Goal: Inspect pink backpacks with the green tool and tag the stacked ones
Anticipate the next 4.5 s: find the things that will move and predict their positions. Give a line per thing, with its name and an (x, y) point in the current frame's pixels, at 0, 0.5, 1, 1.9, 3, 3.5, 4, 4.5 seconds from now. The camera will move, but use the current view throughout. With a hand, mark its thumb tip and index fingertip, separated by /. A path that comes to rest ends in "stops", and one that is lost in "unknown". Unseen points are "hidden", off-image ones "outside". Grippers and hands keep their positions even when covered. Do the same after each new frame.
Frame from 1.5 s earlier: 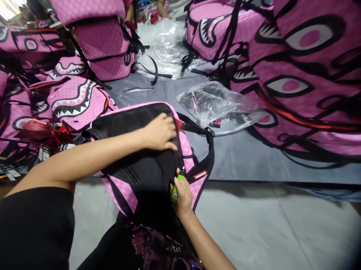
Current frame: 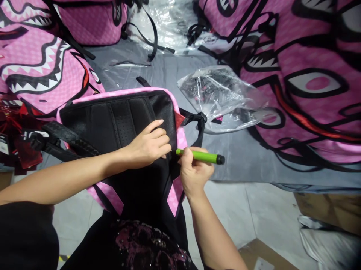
pink shark backpack with black back panel: (124, 150) (124, 151) (128, 154) (161, 243) (162, 198) (153, 195) (151, 191) (151, 189)
green pen-shaped tool: (200, 156) (201, 155) (200, 155) (178, 210) (161, 189) (155, 175) (150, 173) (147, 172)
left hand: (170, 151)/(162, 149) (169, 151)/(162, 149) (170, 154)/(163, 147) (128, 184)/(132, 165) (142, 165)/(156, 134) (138, 157)/(146, 128) (136, 155)/(145, 127) (137, 153)/(146, 127)
right hand: (187, 148)/(183, 152) (186, 147)/(182, 151) (186, 148)/(183, 151) (166, 195)/(156, 205) (152, 185)/(148, 180) (147, 182)/(142, 171) (143, 174)/(140, 168) (139, 174)/(137, 168)

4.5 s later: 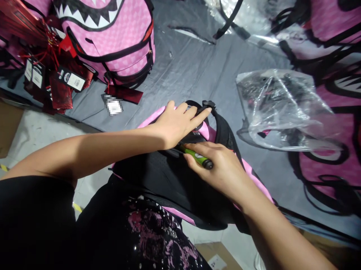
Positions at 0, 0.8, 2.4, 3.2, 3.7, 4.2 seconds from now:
pink shark backpack with black back panel: (189, 173) (187, 170) (192, 175) hidden hidden (170, 164)
green pen-shaped tool: (197, 156) (194, 158) (196, 160) hidden hidden (195, 168)

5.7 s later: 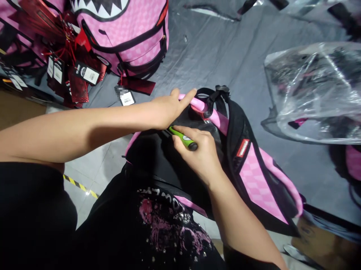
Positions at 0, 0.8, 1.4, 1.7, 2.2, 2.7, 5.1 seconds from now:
pink shark backpack with black back panel: (212, 157) (209, 154) (209, 156) (211, 157) (210, 158) (212, 161) (186, 171)
green pen-shaped tool: (182, 137) (183, 136) (186, 140) (188, 141) (185, 140) (185, 138) (197, 135)
left hand: (166, 121)/(195, 91) (169, 122)/(194, 92) (170, 125)/(195, 93) (170, 118)/(194, 92) (172, 124)/(195, 92) (169, 118)/(193, 93) (161, 139)/(155, 109)
right hand: (177, 138)/(174, 130) (179, 138)/(174, 132) (178, 137)/(176, 132) (180, 138)/(178, 133) (177, 136)/(175, 132) (179, 137)/(177, 133) (205, 137)/(192, 137)

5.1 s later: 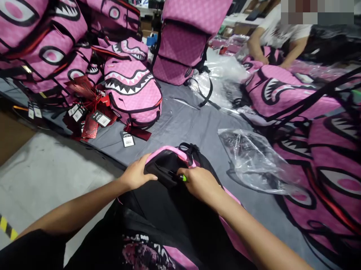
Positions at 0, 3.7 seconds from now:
pink shark backpack with black back panel: (178, 206) outside
green pen-shaped tool: (183, 178) (222, 185)
pink shark backpack with black back panel: (131, 92) (151, 126)
left hand: (156, 179)/(153, 153) (145, 155)/(151, 156)
right hand: (189, 180)/(179, 179) (208, 171)/(207, 165)

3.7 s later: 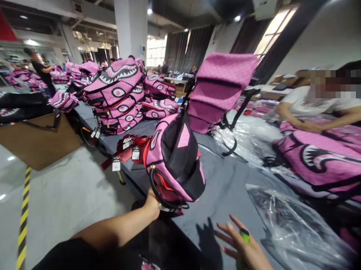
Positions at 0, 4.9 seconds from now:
green pen-shaped tool: (244, 241) (114, 151)
pink shark backpack with black back panel: (175, 161) (130, 144)
left hand: (169, 181)/(172, 185) (98, 173)/(99, 172)
right hand: (226, 217)/(228, 216) (114, 154)/(112, 151)

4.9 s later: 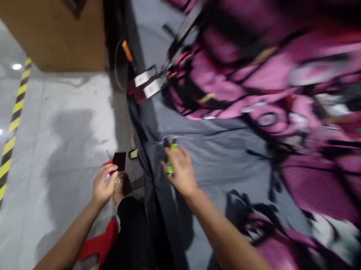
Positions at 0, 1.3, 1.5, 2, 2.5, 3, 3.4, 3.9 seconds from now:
green pen-shaped tool: (171, 158) hidden hidden outside hidden hidden hidden hidden
pink shark backpack with black back panel: (276, 248) outside outside outside outside outside outside outside
left hand: (117, 170)/(118, 168) outside outside unknown

